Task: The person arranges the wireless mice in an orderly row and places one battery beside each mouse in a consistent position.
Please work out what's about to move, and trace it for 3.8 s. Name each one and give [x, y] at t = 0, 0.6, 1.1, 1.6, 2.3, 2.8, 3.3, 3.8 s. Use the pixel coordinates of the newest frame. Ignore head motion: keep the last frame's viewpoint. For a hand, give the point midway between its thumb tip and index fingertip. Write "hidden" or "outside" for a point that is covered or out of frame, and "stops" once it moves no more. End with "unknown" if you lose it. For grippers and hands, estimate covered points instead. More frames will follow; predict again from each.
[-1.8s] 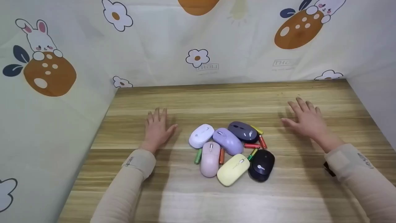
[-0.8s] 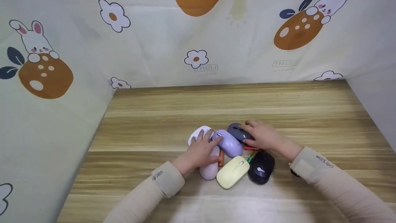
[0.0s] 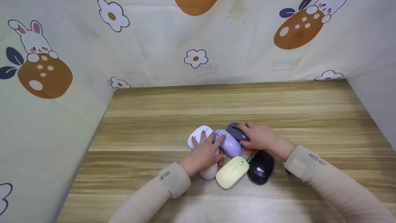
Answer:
dark gray wireless mouse: [239, 133] [238, 129] [243, 114] [274, 103] [286, 106] stops
yellow battery: hidden hidden hidden [265, 121] [272, 114] stops
right hand: [236, 136] [233, 131] [240, 115] [272, 104] [284, 107] [282, 107] stops

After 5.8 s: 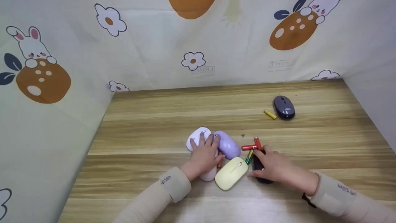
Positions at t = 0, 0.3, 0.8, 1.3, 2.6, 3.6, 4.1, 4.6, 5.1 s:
black wireless mouse: [262, 167] [262, 167] [270, 166] [294, 149] [299, 151] stops
right hand: [249, 164] [250, 163] [260, 163] [282, 146] [290, 148] [290, 147] [284, 138] [234, 140] [215, 145]

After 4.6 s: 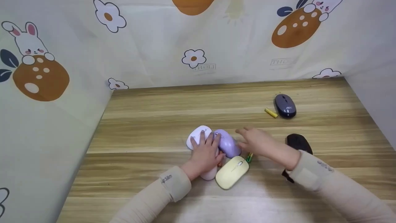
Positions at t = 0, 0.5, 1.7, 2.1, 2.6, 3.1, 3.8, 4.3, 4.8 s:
purple wireless mouse: [227, 143] [223, 139] [222, 129] [220, 120] [221, 114] stops
left hand: [220, 146] [217, 146] [213, 145] stops
right hand: [235, 139] [216, 144] [219, 128] [215, 119] [216, 110] [216, 109] [217, 108] [220, 106] [233, 146]

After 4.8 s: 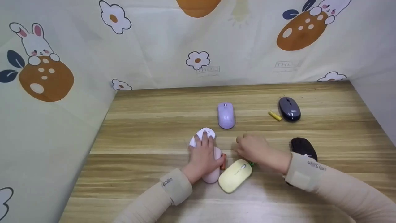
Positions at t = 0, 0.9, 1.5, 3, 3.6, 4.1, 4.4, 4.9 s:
pale yellow wireless mouse: [235, 175] [234, 176] [233, 169] [231, 156] stops
right hand: [236, 149] [230, 179] [229, 172] [226, 160] [226, 160] [225, 160] [225, 162] [223, 165]

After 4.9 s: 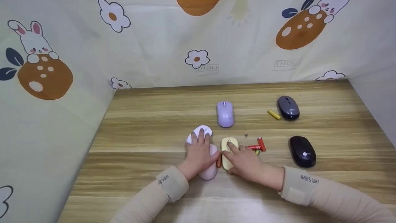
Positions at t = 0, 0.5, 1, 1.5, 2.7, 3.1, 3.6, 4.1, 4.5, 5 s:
white wireless mouse: [199, 136] [200, 135] [200, 135] [190, 125] [175, 114] stops
left hand: [212, 144] [205, 139] [203, 137] [192, 126] [179, 114] [178, 113] [179, 111] [205, 144] [212, 155] [214, 156]

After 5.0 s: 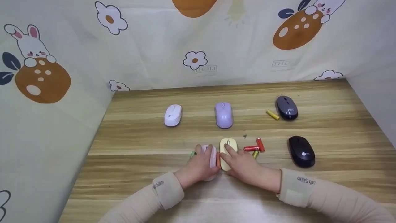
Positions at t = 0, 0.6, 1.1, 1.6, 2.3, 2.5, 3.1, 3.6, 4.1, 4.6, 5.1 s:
pink wireless mouse: [209, 162] [209, 162] [195, 158] [175, 152] [172, 152] stops
left hand: [213, 157] [212, 158] [198, 152] [177, 145] [173, 146] [171, 146] stops
right hand: [221, 164] [221, 164] [221, 164] [221, 164] [221, 164] [221, 165] [221, 164] [221, 164] [221, 164] [247, 136] [257, 143]

